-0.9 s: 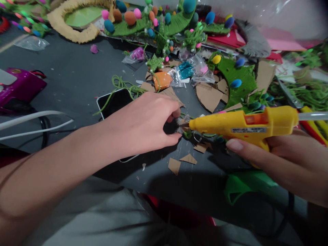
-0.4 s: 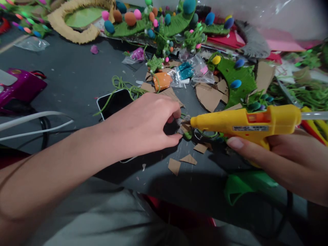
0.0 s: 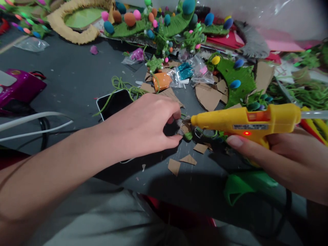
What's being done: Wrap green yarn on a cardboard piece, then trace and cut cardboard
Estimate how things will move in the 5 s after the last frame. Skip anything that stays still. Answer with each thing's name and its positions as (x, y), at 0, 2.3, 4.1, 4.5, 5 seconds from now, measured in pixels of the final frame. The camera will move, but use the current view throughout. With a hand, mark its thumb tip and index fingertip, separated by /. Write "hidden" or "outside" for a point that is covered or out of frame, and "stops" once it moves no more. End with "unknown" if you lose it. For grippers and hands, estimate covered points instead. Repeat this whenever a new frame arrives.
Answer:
small yarn-wrapped cardboard star: (186, 130) (174, 133) stops
green yarn strand: (126, 89) (195, 124) (173, 123) (177, 125) (178, 125)
left hand: (179, 133)/(172, 126) (175, 118)/(182, 120) unknown

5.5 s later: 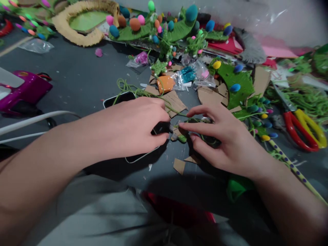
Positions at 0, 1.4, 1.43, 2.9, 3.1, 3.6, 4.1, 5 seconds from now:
small yarn-wrapped cardboard star: (179, 134) (182, 120) (182, 120) (184, 117) stops
green yarn strand: (177, 124) (183, 114) (183, 113) (183, 109) (183, 109) (184, 109) (188, 110) (191, 112)
left hand: (168, 132)/(164, 132) (175, 125)/(170, 115) (176, 125)/(170, 115) (177, 122)/(170, 114) stops
right hand: (196, 135)/(180, 128) (197, 124)/(191, 116) (197, 124)/(191, 116) (199, 120)/(186, 114) (199, 120)/(186, 114) (200, 120)/(187, 114) (204, 118)/(193, 108) (201, 121)/(198, 108)

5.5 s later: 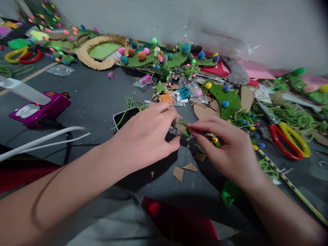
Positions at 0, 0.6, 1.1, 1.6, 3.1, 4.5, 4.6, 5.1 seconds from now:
small yarn-wrapped cardboard star: (183, 128) (185, 128) (184, 127) (186, 128) (188, 139) (187, 127) stops
green yarn strand: (184, 124) (185, 123) (183, 122) (189, 125) (189, 135) (189, 123) (189, 123) (193, 123)
left hand: (175, 133)/(172, 127) (177, 135)/(173, 128) (178, 133)/(173, 126) (179, 133)/(175, 125) (178, 147)/(181, 133) (181, 133)/(178, 125) stops
right hand: (196, 132)/(189, 131) (197, 131)/(186, 123) (200, 134)/(185, 126) (196, 129)/(195, 123) (197, 137)/(201, 132) (199, 132)/(186, 124) (201, 133)/(187, 122) (199, 135)/(188, 114)

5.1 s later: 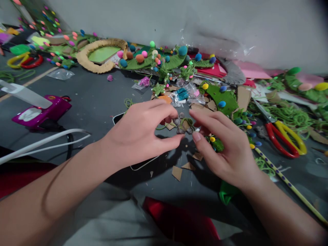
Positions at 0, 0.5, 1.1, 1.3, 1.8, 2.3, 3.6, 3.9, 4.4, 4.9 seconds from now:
green yarn strand: (189, 123) (185, 123) (197, 125) (198, 127) (191, 120) (191, 123) (187, 124) (187, 124) (184, 122) (183, 122)
left hand: (179, 132)/(175, 124) (178, 133)/(175, 126) (178, 132)/(176, 123) (177, 136)/(178, 124) (179, 135)/(174, 120) (179, 145)/(176, 120) (175, 139)/(174, 128) (176, 139)/(175, 129) (177, 138)/(175, 129) (179, 140)/(175, 130)
right hand: (196, 135)/(185, 115) (194, 139)/(180, 122) (211, 113)/(210, 124) (215, 112)/(216, 133) (191, 139)/(191, 114) (193, 138)/(190, 117) (197, 133)/(190, 127) (201, 134)/(185, 125) (201, 137)/(184, 125) (200, 137)/(182, 124)

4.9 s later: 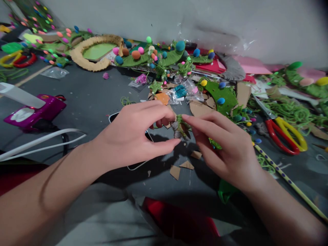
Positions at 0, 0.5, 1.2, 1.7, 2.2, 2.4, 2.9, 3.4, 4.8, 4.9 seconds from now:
small yarn-wrapped cardboard star: (180, 127) (180, 128) (179, 122) (179, 121) (179, 121) (179, 121) (183, 122) (183, 141) (177, 129) (177, 129)
green yarn strand: (180, 120) (179, 119) (184, 119) (183, 119) (181, 118) (185, 120) (185, 120) (181, 136) (174, 126) (174, 126)
left hand: (175, 138)/(172, 128) (173, 137)/(172, 128) (173, 133)/(169, 122) (173, 131)/(170, 121) (176, 134)/(172, 123) (176, 133)/(170, 121) (180, 136)/(171, 124) (170, 148)/(179, 129) (173, 138)/(168, 127) (174, 138)/(169, 127)
right hand: (198, 135)/(179, 121) (197, 136)/(179, 122) (194, 132)/(191, 125) (197, 131)/(184, 122) (200, 133)/(180, 121) (198, 132)/(186, 113) (188, 137)/(187, 111) (191, 149)/(179, 127) (196, 139)/(182, 127) (196, 139)/(182, 128)

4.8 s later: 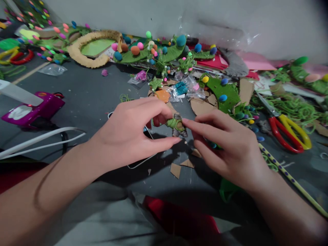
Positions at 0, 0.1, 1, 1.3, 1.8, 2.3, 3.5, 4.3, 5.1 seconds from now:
small yarn-wrapped cardboard star: (177, 126) (177, 126) (179, 131) (177, 131) (176, 125) (179, 127) (178, 133) stops
green yarn strand: (175, 124) (175, 124) (189, 135) (187, 127) (172, 122) (174, 127) (181, 131) (180, 130) (177, 137)
left hand: (174, 136)/(169, 125) (174, 137)/(169, 124) (170, 140)/(173, 125) (168, 137)/(174, 123) (171, 133)/(169, 119) (177, 147)/(166, 124) (175, 143)/(171, 130) (178, 145)/(172, 129) (180, 146)/(174, 131)
right hand: (198, 138)/(183, 125) (198, 138)/(182, 125) (203, 112)/(200, 128) (195, 117)/(207, 143) (184, 135)/(183, 117) (185, 139)/(182, 117) (190, 132)/(186, 136) (197, 136)/(183, 134) (198, 138)/(183, 133)

